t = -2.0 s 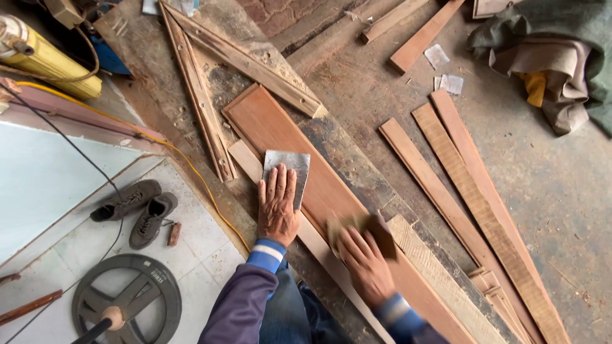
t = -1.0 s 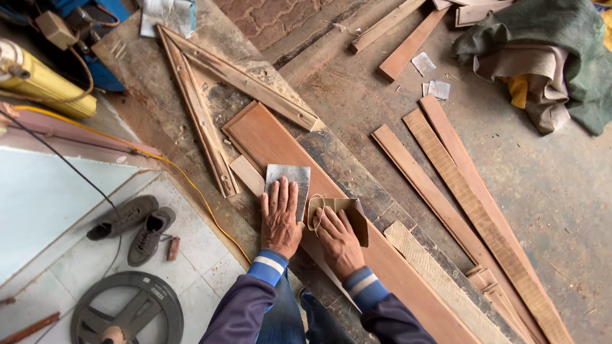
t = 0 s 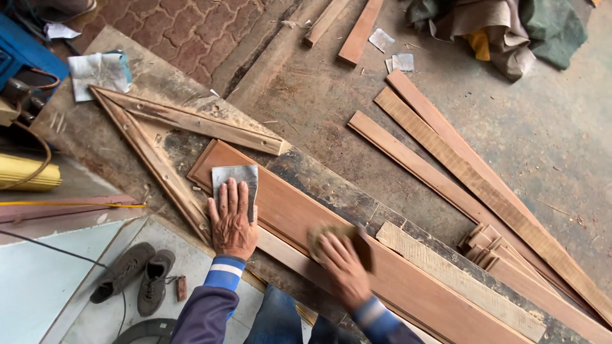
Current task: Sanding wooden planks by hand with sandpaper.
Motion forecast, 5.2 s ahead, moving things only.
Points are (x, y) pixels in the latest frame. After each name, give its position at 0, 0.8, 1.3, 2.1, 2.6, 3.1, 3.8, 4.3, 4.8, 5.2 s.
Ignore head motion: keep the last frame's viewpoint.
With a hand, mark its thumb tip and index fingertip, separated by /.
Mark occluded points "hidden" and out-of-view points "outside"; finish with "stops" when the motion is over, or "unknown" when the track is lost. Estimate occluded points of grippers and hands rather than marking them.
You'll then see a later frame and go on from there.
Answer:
grey sandpaper sheet: (235, 187) (232, 186) (335, 241) (275, 204) (276, 204) (277, 204) (286, 214) (307, 216) (355, 245) (300, 215)
brown folded sandpaper: (341, 246) (346, 227) (486, 335) (380, 263) (368, 247) (345, 242) (392, 272) (488, 326) (469, 313) (444, 277)
left hand: (254, 207)/(242, 181) (255, 207)/(239, 182) (315, 258)/(339, 236) (290, 223)/(281, 198) (290, 222)/(281, 197) (292, 223)/(282, 197) (308, 236)/(299, 210) (317, 239)/(313, 216) (344, 259)/(356, 241) (300, 238)/(301, 211)
right hand: (330, 267)/(317, 245) (340, 250)/(331, 225) (458, 326)/(465, 317) (371, 286)/(362, 266) (359, 269)/(350, 252) (342, 267)/(326, 249) (386, 299)/(375, 273) (462, 329)/(466, 315) (442, 316)/(443, 299) (423, 294)/(417, 275)

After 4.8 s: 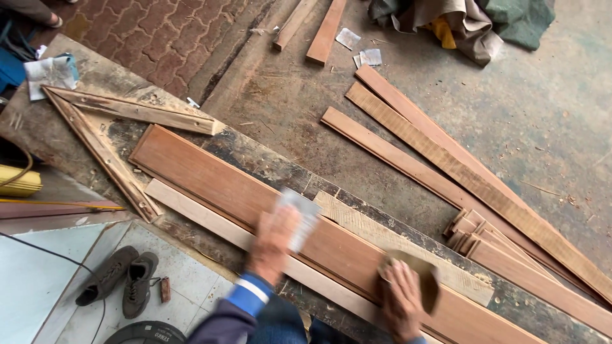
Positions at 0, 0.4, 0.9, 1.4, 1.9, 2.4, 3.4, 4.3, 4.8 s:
grey sandpaper sheet: (295, 218) (239, 192) (219, 190) (189, 193) (210, 240) (211, 244) (219, 244) (233, 216) (242, 196)
brown folded sandpaper: (409, 276) (381, 242) (342, 233) (262, 193) (174, 150) (154, 152) (202, 171) (184, 151) (350, 249)
left hand: (286, 233)/(294, 213) (241, 214)/(238, 187) (221, 216)/(221, 186) (193, 215)/(179, 188) (209, 265)/(205, 245) (210, 266)/(209, 249) (223, 266)/(220, 250) unknown
right hand: (385, 283)/(383, 265) (363, 261)/(355, 241) (341, 257)/(322, 239) (255, 218)/(243, 202) (177, 181)/(164, 170) (161, 177)/(139, 165) (205, 195)/(185, 184) (183, 181)/(173, 165) (330, 250)/(336, 235)

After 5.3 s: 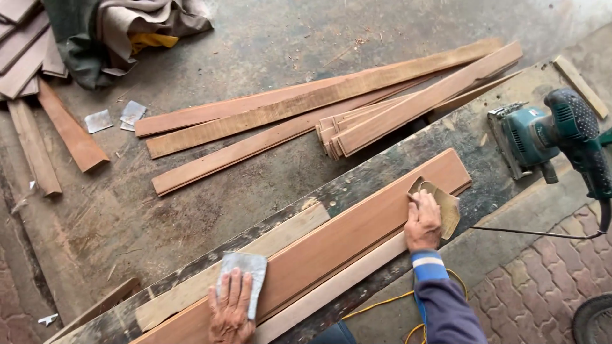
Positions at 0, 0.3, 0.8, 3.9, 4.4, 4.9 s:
grey sandpaper sheet: (242, 278) (231, 279) (231, 281) hidden hidden (276, 261)
brown folded sandpaper: (434, 204) (323, 267) (377, 234) (434, 178) (408, 190) (388, 198)
right hand: (403, 207)/(404, 200) (322, 280)/(316, 266) (359, 235)/(357, 237) (410, 182)/(407, 186) (405, 191)/(405, 186) (392, 199)/(388, 190)

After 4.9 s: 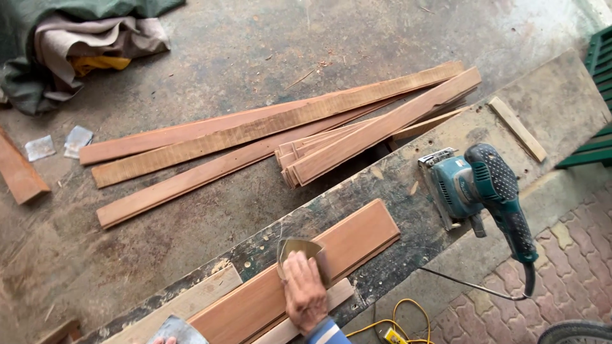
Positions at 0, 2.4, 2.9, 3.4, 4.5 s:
grey sandpaper sheet: (178, 335) hidden hidden outside outside
brown folded sandpaper: (303, 260) (350, 234) (331, 241) (261, 298) outside
right hand: (308, 261)/(305, 251) (331, 231)/(331, 227) (316, 249)/(319, 241) (258, 319)/(248, 306) outside

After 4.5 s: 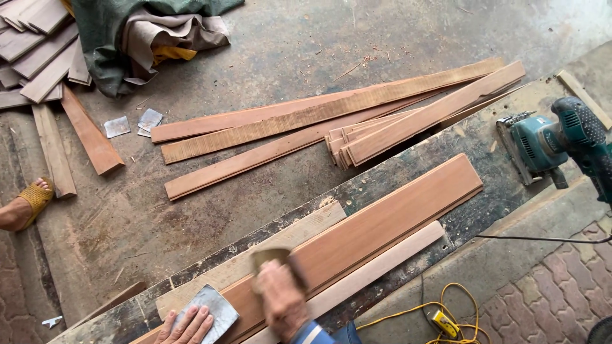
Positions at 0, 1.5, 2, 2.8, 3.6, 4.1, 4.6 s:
grey sandpaper sheet: (208, 313) hidden (304, 257) (307, 256) (303, 258) (304, 258) (306, 255)
brown folded sandpaper: (278, 269) (463, 205) (466, 173) (460, 161) (433, 197) (458, 172) (432, 192)
right hand: (286, 276)/(283, 261) (428, 205)/(429, 199) (441, 177)/(442, 174) (458, 175)/(456, 169) (421, 194)/(423, 190) (422, 187)/(422, 181) (424, 181)/(421, 182)

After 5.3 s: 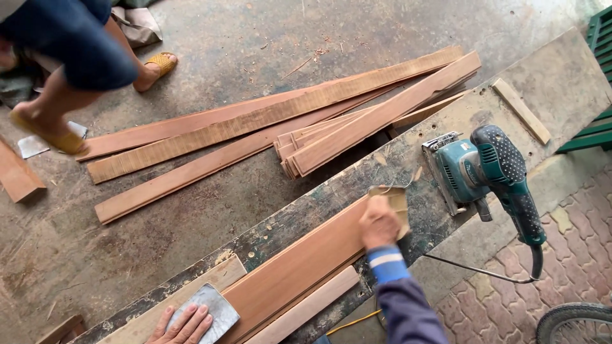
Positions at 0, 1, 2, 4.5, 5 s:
grey sandpaper sheet: (206, 314) (203, 313) (209, 319) outside outside
brown folded sandpaper: (389, 209) (377, 245) (342, 276) (296, 285) (327, 271)
left hand: (199, 336)/(207, 316) (200, 326)/(208, 313) outside/(210, 316) outside outside
right hand: (363, 209)/(362, 215) (372, 236)/(373, 236) (332, 279)/(329, 274) (273, 288)/(273, 273) (277, 282)/(273, 267)

